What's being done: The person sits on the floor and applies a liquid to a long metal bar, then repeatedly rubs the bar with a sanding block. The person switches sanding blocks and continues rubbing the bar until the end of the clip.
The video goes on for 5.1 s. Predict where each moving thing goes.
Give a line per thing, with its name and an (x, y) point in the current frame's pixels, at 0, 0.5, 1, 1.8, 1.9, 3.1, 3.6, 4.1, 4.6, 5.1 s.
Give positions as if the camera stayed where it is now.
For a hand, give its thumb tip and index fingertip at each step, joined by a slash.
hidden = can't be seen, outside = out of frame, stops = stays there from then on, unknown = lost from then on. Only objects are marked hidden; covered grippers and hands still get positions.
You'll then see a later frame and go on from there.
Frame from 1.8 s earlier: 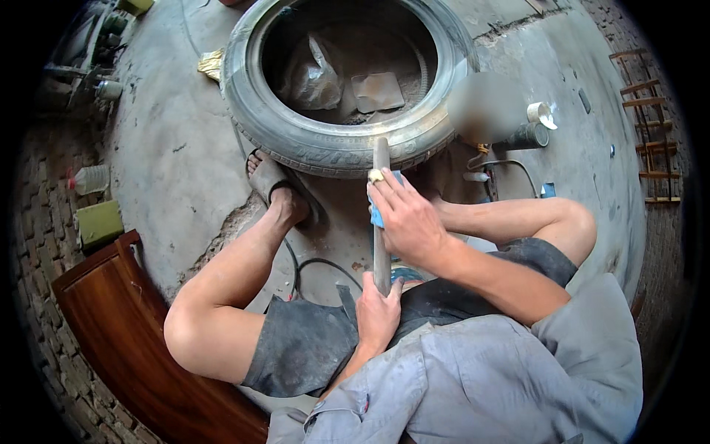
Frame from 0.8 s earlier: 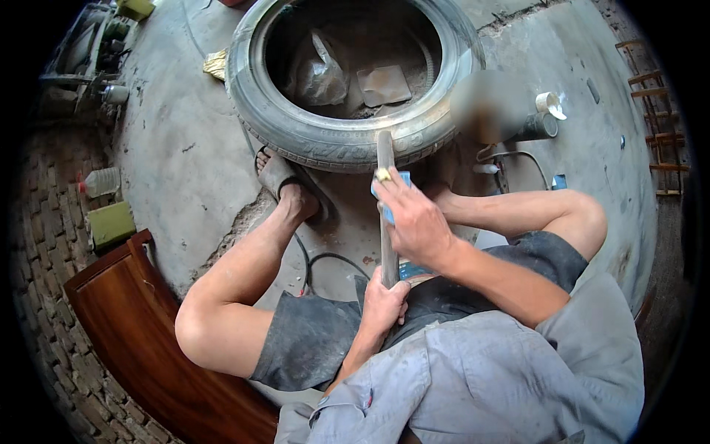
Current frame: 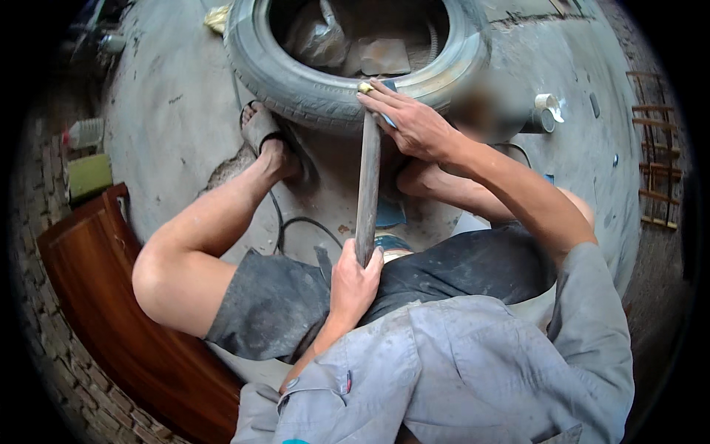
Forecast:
folded blue sandpaper: (384, 103) (381, 226) (382, 141) (391, 176) (393, 221) (390, 122) (381, 244) (388, 129) (381, 246) (379, 132)
left hand: (377, 249)/(364, 250) (384, 246)/(368, 246) (386, 243)/(370, 245) (387, 244)/(376, 248) (387, 246)/(376, 248) (387, 242)/(376, 245) (385, 244)/(377, 242) (383, 242)/(372, 242) (386, 238)/(370, 238) (386, 242)/(379, 247)
right hand: (382, 133)/(364, 109) (411, 213)/(368, 207) (411, 176)/(368, 152) (417, 196)/(374, 177) (427, 226)/(377, 222) (408, 177)/(368, 146) (410, 232)/(366, 221) (410, 180)/(369, 150) (406, 237)/(367, 223) (401, 175)/(366, 150)

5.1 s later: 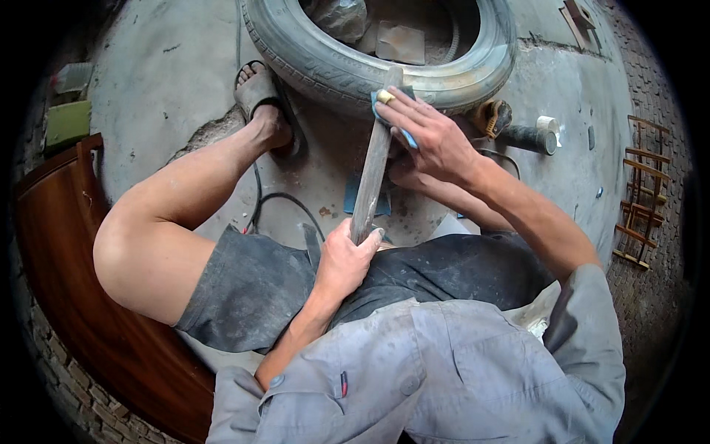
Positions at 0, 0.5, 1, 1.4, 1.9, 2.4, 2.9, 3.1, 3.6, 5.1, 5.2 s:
folded blue sandpaper: (395, 117) (378, 225) (392, 145) (393, 133) (426, 41) (394, 95) (392, 126) (400, 76) (389, 146) (404, 102) (401, 116)
right hand: (407, 165)/(379, 132) (404, 225)/(368, 198) (411, 172)/(383, 137) (411, 175)/(380, 149) (427, 67)/(405, 39) (401, 125)/(378, 93) (389, 134)/(385, 98) (390, 107)/(389, 72) (390, 153)/(387, 115) (406, 165)/(380, 126) (407, 177)/(377, 142)

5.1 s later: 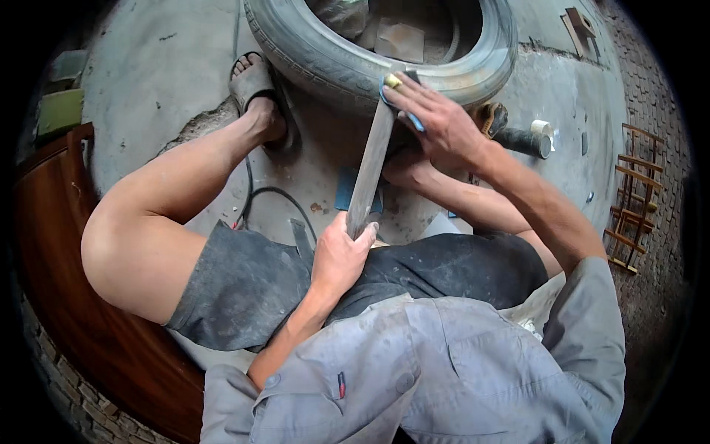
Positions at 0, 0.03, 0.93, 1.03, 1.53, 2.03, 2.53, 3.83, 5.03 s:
long grey bar: (374, 159) (375, 157) (372, 152) (367, 156) (367, 152) (364, 154) (368, 150) (360, 167) (406, 168)
folded blue sandpaper: (405, 102) (401, 116) (368, 192) (382, 139) (366, 219) (380, 146) (370, 201) (401, 220) (399, 227)
left hand: (373, 230)/(361, 227) (373, 230)/(361, 227) (368, 227)/(360, 224) (366, 230)/(358, 229) (365, 232)/(357, 219) (363, 225)/(354, 225) (371, 228)/(362, 234) (364, 221)/(362, 224) (387, 209)/(383, 196)
right hand: (403, 165)/(380, 125) (403, 177)/(376, 141) (374, 215)/(367, 179) (376, 182)/(376, 142) (364, 231)/(366, 191) (374, 190)/(373, 151) (382, 211)/(366, 181) (411, 235)/(399, 219) (423, 219)/(397, 224)

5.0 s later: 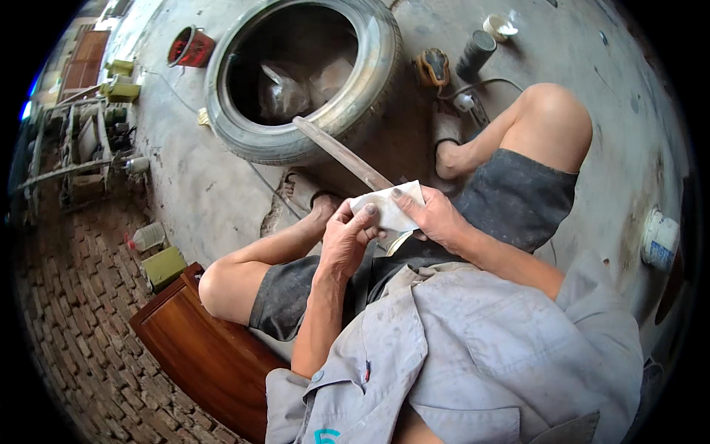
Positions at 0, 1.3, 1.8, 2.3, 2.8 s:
long grey bar: (361, 169) (346, 147) (353, 151) (336, 133) (333, 111)
folded blue sandpaper: (388, 209) (364, 171) (357, 165) (321, 151) (351, 172)
left hand: (363, 203)/(367, 196) (365, 185)/(372, 150) (354, 176)/(361, 140) (319, 158)/(322, 126) (341, 187)/(341, 165)
right hand: (394, 192)/(392, 207) (405, 196)/(404, 192) (399, 194)/(400, 195) (374, 161)/(379, 164) (346, 124)/(359, 124)

